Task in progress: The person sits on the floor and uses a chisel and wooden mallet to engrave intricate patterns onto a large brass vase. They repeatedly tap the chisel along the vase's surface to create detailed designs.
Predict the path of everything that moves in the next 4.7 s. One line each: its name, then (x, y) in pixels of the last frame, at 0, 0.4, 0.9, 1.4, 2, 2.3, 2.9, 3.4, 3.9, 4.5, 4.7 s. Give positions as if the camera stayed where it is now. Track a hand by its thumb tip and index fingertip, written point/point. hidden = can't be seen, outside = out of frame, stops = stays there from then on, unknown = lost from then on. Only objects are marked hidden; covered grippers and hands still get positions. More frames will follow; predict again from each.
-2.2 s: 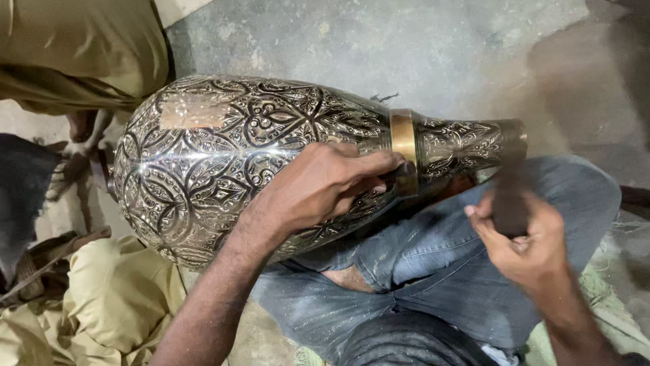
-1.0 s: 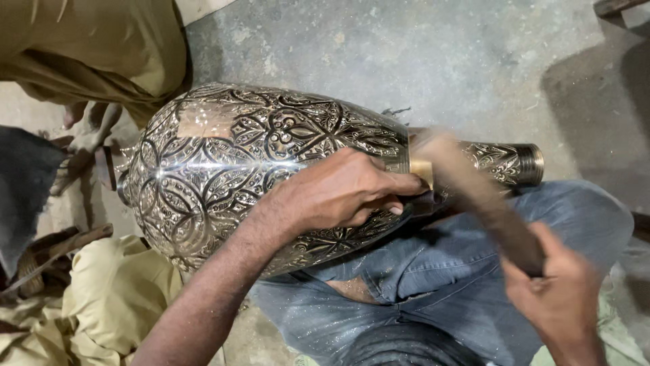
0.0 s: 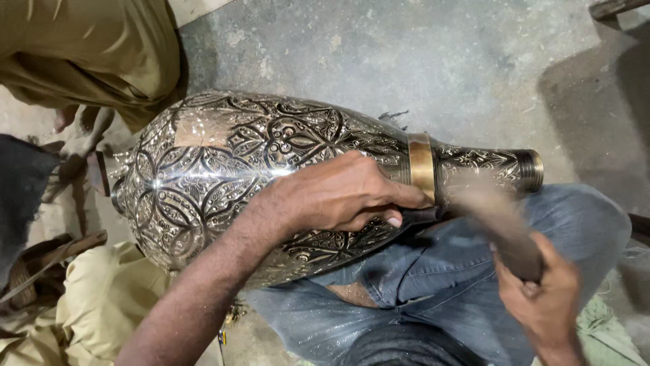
small steel chisel: (421, 211) (417, 191) (365, 211) (353, 218) (348, 243) (347, 247) (346, 249) (348, 243) stops
wooden stick mallet: (500, 229) (488, 214) (457, 203) (397, 181) (396, 224) (343, 210) (316, 202) (364, 213) (387, 206) (385, 208) (400, 207)
left hand: (387, 212)/(422, 205) (382, 194)/(418, 188) (363, 221)/(365, 195) (352, 228)/(349, 203) (354, 228)/(356, 225) (354, 232)/(356, 224) (352, 229)/(355, 220) (353, 223)/(352, 223) (352, 222)/(349, 205) (354, 224)/(356, 213) (350, 223)/(354, 213)
right hand: (501, 260)/(509, 247) (503, 267)/(519, 251) (506, 260)/(511, 231) (510, 240)/(504, 217) (500, 244)/(498, 226) (510, 244)/(493, 218) (501, 250)/(489, 236) (491, 254)/(489, 228) (485, 243)/(489, 223) (520, 241)/(508, 213) (521, 242)/(505, 207)

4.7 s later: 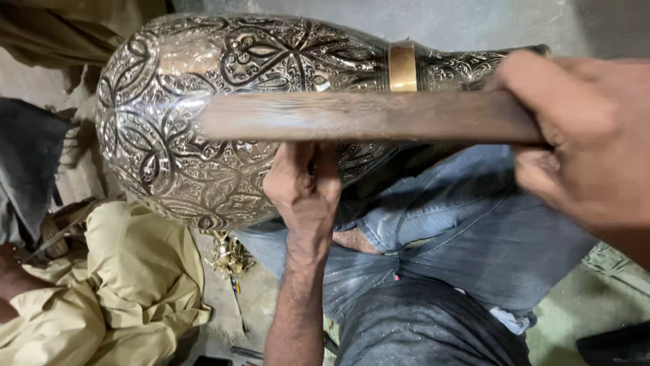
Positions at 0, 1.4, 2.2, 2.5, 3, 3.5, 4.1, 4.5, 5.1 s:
small steel chisel: (311, 166) (308, 166) (348, 112) (350, 107) (348, 108) (349, 114) hidden hidden (252, 86)
wooden stick mallet: (366, 117) (315, 113) (432, 88) (434, 78) (412, 80) (394, 91) (422, 115) (477, 120) (496, 102)
left hand: (316, 149)/(317, 133) (317, 150)/(314, 143) (348, 124)/(346, 93) (343, 125)/(345, 91) (348, 122)/(347, 95) (344, 133)/(344, 104) (346, 132)/(352, 126) (348, 140)/(359, 113) (272, 107)/(264, 81)
right hand: (516, 142)/(493, 96) (504, 139)/(484, 92) (513, 150)/(520, 135) (507, 142)/(511, 127) (509, 149)/(511, 134) (506, 144)/(512, 125) (530, 155)/(522, 130) (581, 167)/(566, 132) (540, 169)/(555, 141)

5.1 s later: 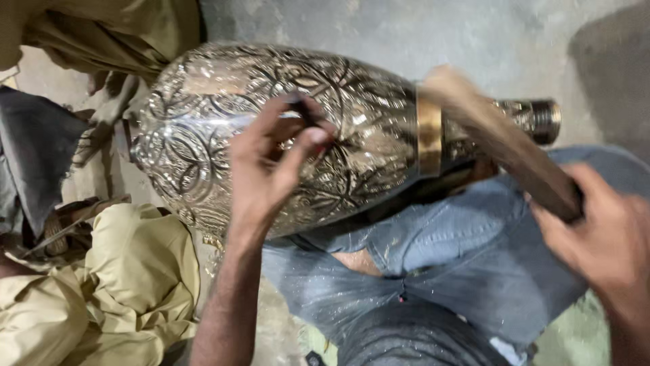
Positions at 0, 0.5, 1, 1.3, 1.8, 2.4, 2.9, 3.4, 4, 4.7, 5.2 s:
small steel chisel: (303, 110) (379, 112) (401, 123) (395, 124) (389, 126) (397, 127) (404, 128) (409, 132) (409, 137) (400, 119) (392, 123)
wooden stick mallet: (503, 144) (535, 162) (505, 151) (496, 145) (467, 139) (449, 146) (470, 133) (559, 123) (522, 167) (546, 129) (490, 127)
left hand: (318, 129)/(313, 106) (373, 133)/(385, 109) (380, 133)/(408, 113) (363, 139)/(394, 112) (371, 139)/(390, 117) (379, 140)/(392, 130) (380, 138)/(402, 124) (380, 138)/(413, 119) (370, 137)/(412, 122) (361, 132)/(395, 111) (357, 133)/(389, 113)
right hand: (538, 207)/(552, 184) (511, 235)/(517, 218) (507, 218)/(523, 202) (503, 208)/(517, 181) (496, 192)/(504, 166) (499, 201)/(509, 163) (487, 196)/(496, 163) (491, 192)/(517, 188) (495, 201)/(504, 205) (511, 200)/(530, 176) (500, 187)/(515, 159)

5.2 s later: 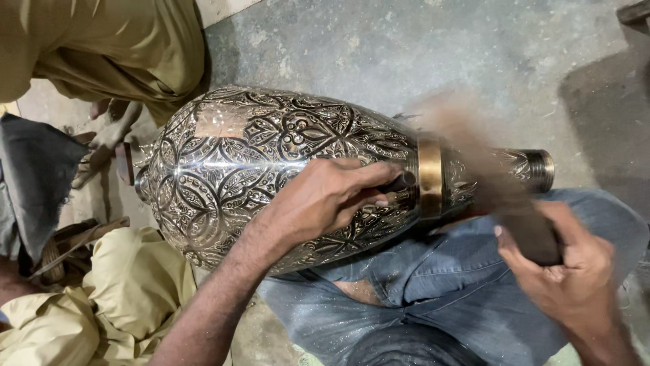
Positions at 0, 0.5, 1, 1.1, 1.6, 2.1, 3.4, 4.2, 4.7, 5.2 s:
small steel chisel: (400, 182) (403, 179) (390, 184) (402, 180) (403, 179) (407, 182) (402, 196) (408, 203) (408, 196) (407, 192)
wooden stick mallet: (493, 181) (550, 176) (440, 179) (526, 163) (609, 155) (562, 175) (470, 203) (525, 230) (532, 191) (559, 184)
left hand: (366, 188)/(398, 173) (381, 193)/(394, 180) (375, 190)/(391, 178) (372, 185)/(401, 171) (378, 185)/(396, 177) (391, 196)/(399, 183) (386, 195)/(406, 195) (385, 197)/(414, 194) (386, 192)/(412, 187) (391, 199)/(416, 185)
right hand: (501, 240)/(515, 214) (496, 225)/(504, 211) (484, 233)/(494, 212) (496, 216)/(508, 207) (506, 213)/(521, 208) (497, 217)/(510, 212) (511, 246)/(512, 224) (515, 259)/(533, 248) (499, 271)/(507, 251) (495, 266)/(500, 258)

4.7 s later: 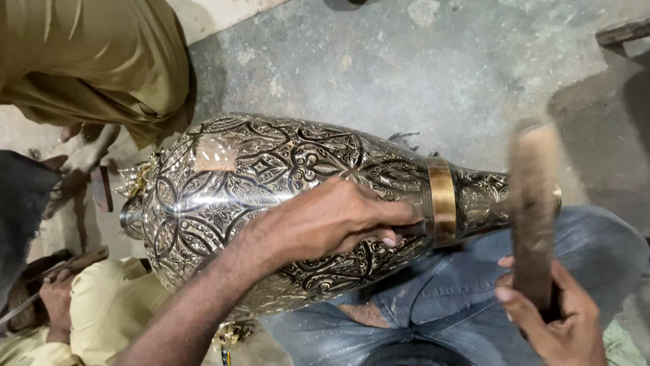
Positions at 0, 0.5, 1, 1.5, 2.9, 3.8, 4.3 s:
engraved brass vase: (310, 208) (310, 208) (310, 208) (310, 208) (315, 223) (308, 216) (324, 193)
small steel chisel: (415, 229) (415, 225) (416, 234) (409, 231) hidden hidden (135, 254)
wooden stick mallet: (534, 219) (569, 219) (511, 252) (492, 237) hidden hidden outside
left hand: (394, 226)/(419, 219) (401, 233)/(423, 217) (399, 237)/(418, 228) (386, 229)/(412, 227) (111, 248)/(148, 218) (140, 222)/(163, 205) (135, 247)/(126, 245)
right hand: (501, 291)/(507, 270) (501, 290)/(505, 282) (509, 295)/(518, 258) (518, 290)/(532, 264) (576, 159)/(558, 198) (614, 188)/(576, 176) (638, 255)/outside

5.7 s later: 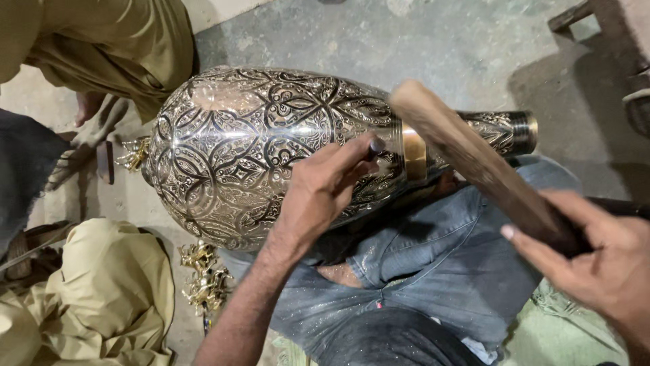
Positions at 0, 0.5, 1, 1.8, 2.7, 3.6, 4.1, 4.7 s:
small steel chisel: (375, 147) (371, 145) (381, 147) (387, 150) (392, 156) (392, 167) (399, 169) (401, 176)
wooden stick mallet: (487, 168) (430, 140) (484, 127) (471, 141) (536, 134) (439, 161) (517, 163) (537, 172)
left hand: (364, 170)/(373, 134) (364, 169)/(367, 152) (366, 169)/(376, 138) (374, 171)/(383, 149) (373, 171)/(387, 153) (375, 175)/(391, 159) (377, 175)/(395, 165) (376, 177)/(398, 170)
right hand: (522, 243)/(531, 199) (508, 200)/(506, 172) (496, 201)/(503, 182) (485, 212)/(488, 181) (480, 195)/(489, 186) (484, 204)/(494, 192) (476, 209)/(483, 198) (468, 222)/(478, 211)

